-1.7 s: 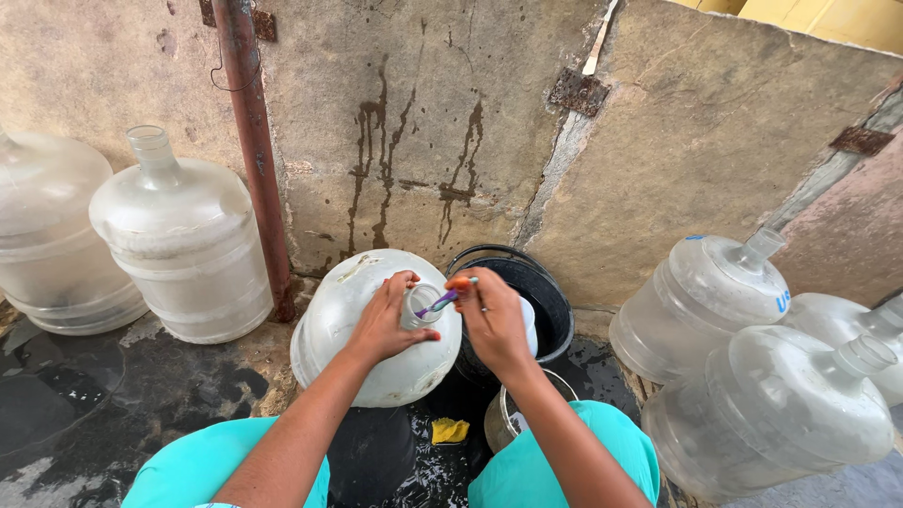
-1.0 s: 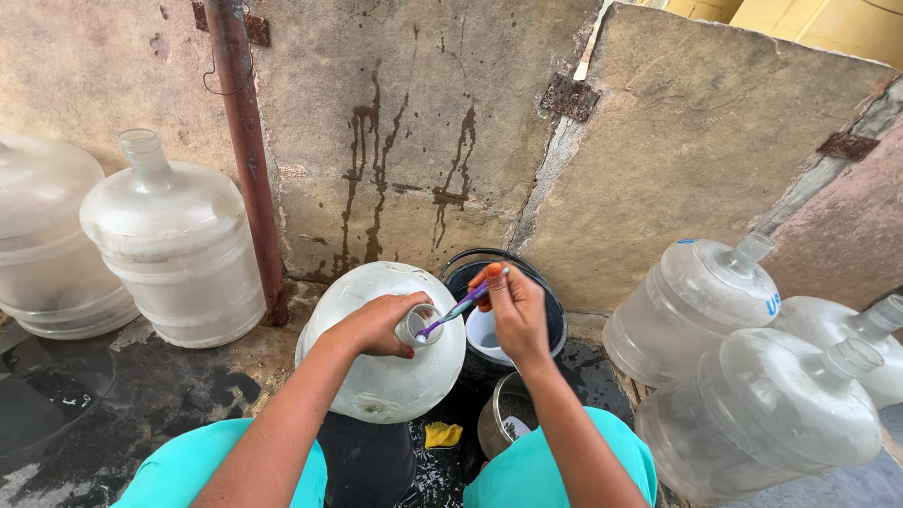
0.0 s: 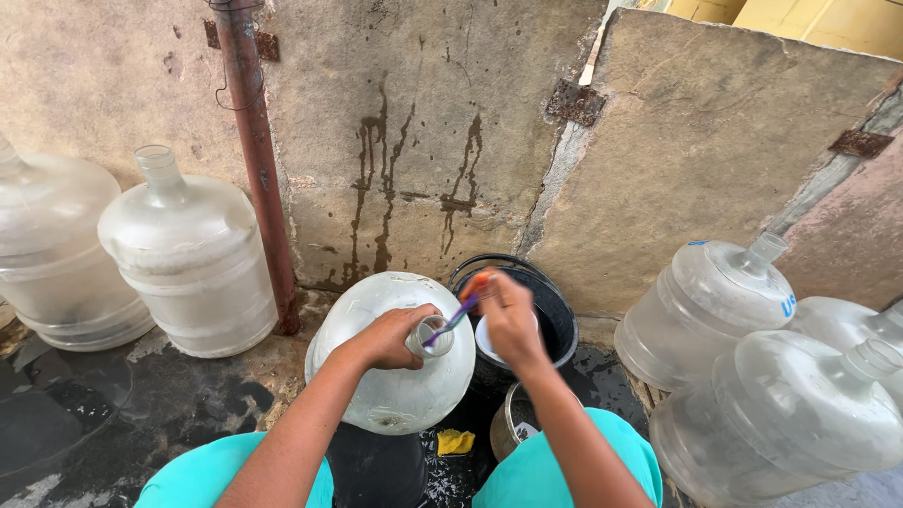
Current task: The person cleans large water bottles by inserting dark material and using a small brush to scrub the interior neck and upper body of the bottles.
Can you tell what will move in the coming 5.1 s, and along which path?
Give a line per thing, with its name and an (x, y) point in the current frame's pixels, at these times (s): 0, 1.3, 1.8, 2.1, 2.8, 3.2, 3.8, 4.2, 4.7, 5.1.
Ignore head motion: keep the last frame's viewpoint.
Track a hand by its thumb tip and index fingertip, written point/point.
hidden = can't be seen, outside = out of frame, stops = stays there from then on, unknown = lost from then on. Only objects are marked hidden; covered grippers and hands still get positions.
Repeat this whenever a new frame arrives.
purple toothbrush: (454, 319) (454, 319) (436, 325) (451, 320) (447, 315) (458, 311) (434, 321) (439, 320) (437, 315) (450, 313)
left hand: (418, 369)/(438, 322) (415, 375)/(433, 327) (418, 367)/(436, 315) (416, 364)/(434, 321) (451, 359)/(435, 300) (447, 355)/(438, 306) (445, 354)/(442, 308) (443, 357)/(443, 315) (439, 349)/(437, 312) (435, 346)/(433, 308)
right hand: (480, 278)/(465, 297) (491, 279)/(473, 295) (444, 297)/(443, 311) (476, 287)/(466, 301) (462, 288)/(454, 301) (489, 274)/(473, 289) (438, 297)/(434, 310) (444, 293)/(439, 306) (441, 290)/(437, 305) (476, 278)/(465, 295)

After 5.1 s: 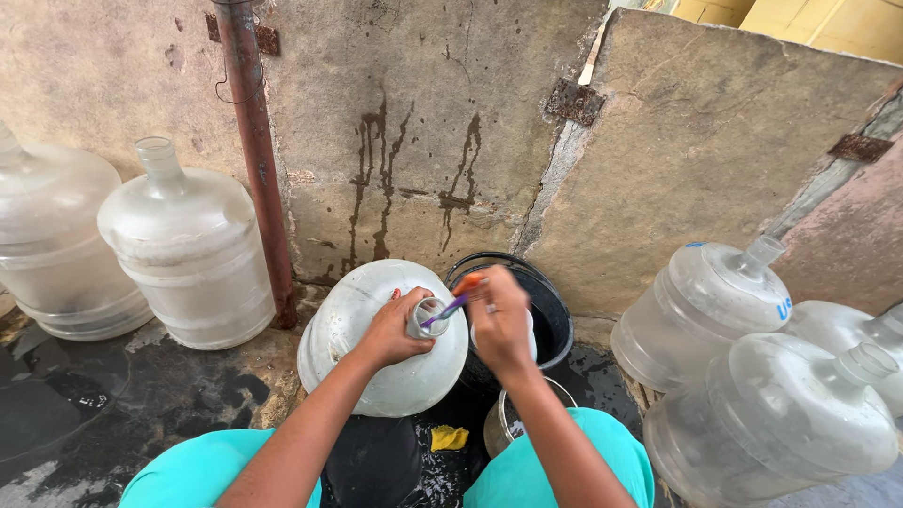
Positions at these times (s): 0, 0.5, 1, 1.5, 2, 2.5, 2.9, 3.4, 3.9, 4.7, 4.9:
large translucent water bottle: (382, 337) (382, 334) (380, 338) (378, 339) (377, 337) (375, 339) (377, 337) (376, 335) (369, 352) stops
purple toothbrush: (447, 310) (437, 305) (446, 305) (427, 312) (441, 307) (452, 302) (435, 310) (437, 304) (463, 296) (444, 300) (430, 304)
left hand: (433, 343)/(430, 306) (428, 342)/(427, 305) (430, 345)/(429, 311) (430, 344)/(429, 308) (427, 341)/(426, 307) (431, 344)/(433, 311) (432, 342)/(433, 308) (437, 332)/(415, 286) (421, 356)/(435, 301) (412, 353)/(429, 308) (412, 354)/(430, 298)
right hand: (473, 276)/(462, 293) (453, 276)/(449, 288) (464, 274)/(456, 289) (432, 293)/(427, 303) (455, 282)/(448, 293) (480, 268)/(470, 279) (444, 285)/(440, 299) (455, 280)/(448, 291) (502, 257)/(485, 273) (473, 259)/(459, 278) (440, 274)/(432, 293)

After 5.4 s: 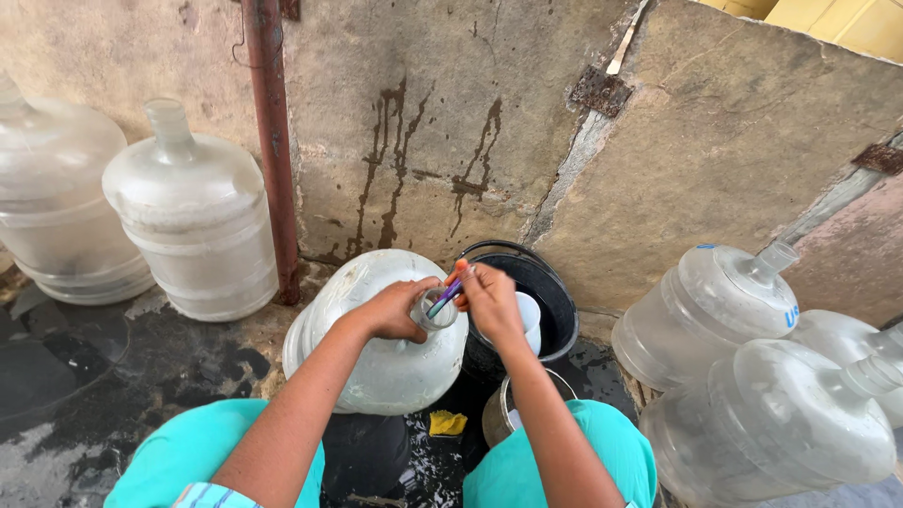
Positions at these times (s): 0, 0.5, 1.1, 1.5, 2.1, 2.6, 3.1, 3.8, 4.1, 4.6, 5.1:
purple toothbrush: (444, 298) (456, 295) (453, 290) (439, 313) (421, 332) (443, 300) (450, 295) (437, 336) (439, 329) (441, 317) (453, 290)
left hand: (421, 340)/(440, 287) (423, 339)/(446, 296) (438, 330)/(438, 278) (408, 356)/(435, 303) (409, 362)/(426, 336) (436, 343)/(440, 281) (438, 336)/(442, 290) (425, 370)/(433, 335) (419, 359)/(431, 336) (422, 354)/(438, 308) (427, 342)/(439, 298)
right hand: (462, 265)/(451, 284) (491, 259)/(476, 264) (479, 264)/(459, 281) (444, 282)/(438, 299) (432, 332)/(425, 326) (453, 276)/(449, 292) (469, 270)/(453, 286) (440, 326)/(433, 322) (429, 330)/(428, 326) (439, 278)/(442, 293) (478, 256)/(465, 273)

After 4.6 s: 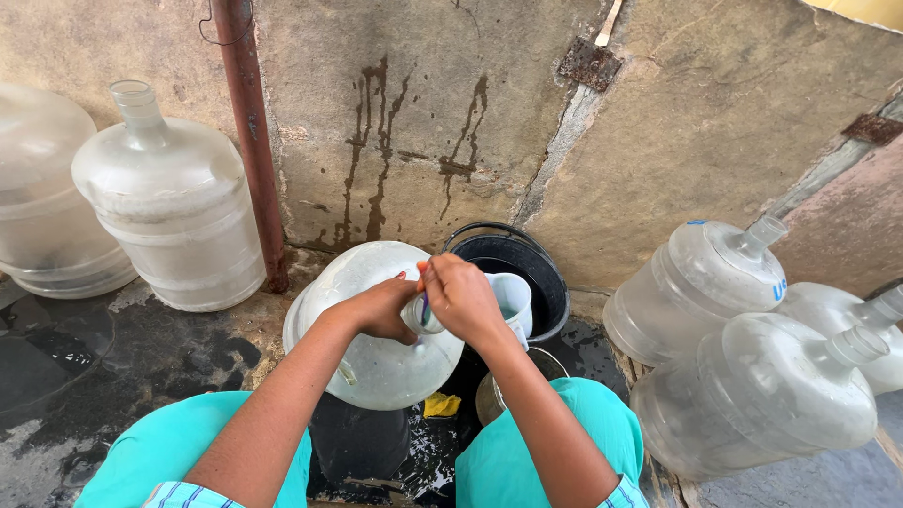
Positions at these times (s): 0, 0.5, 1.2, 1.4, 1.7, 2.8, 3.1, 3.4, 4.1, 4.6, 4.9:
purple toothbrush: (426, 306) (439, 278) (454, 272) (453, 273) (439, 275) (442, 282) (426, 292) (453, 279) (430, 275) (430, 282) (431, 287)
left hand: (410, 344)/(426, 296) (415, 331)/(426, 286) (412, 329)/(423, 280) (411, 327)/(421, 279) (410, 326)/(421, 280) (407, 331)/(421, 288) (408, 329)/(422, 283) (405, 327)/(419, 282) (395, 334)/(418, 275) (402, 340)/(416, 303) (394, 345)/(417, 304)
right hand: (423, 266)/(427, 281) (464, 243)/(452, 260) (504, 226)/(482, 243) (499, 231)/(480, 242) (465, 238)/(452, 255) (478, 239)/(462, 246) (439, 267)/(430, 271) (489, 238)/(475, 254) (459, 245)/(443, 259) (411, 305)/(406, 309) (400, 344)/(395, 337)

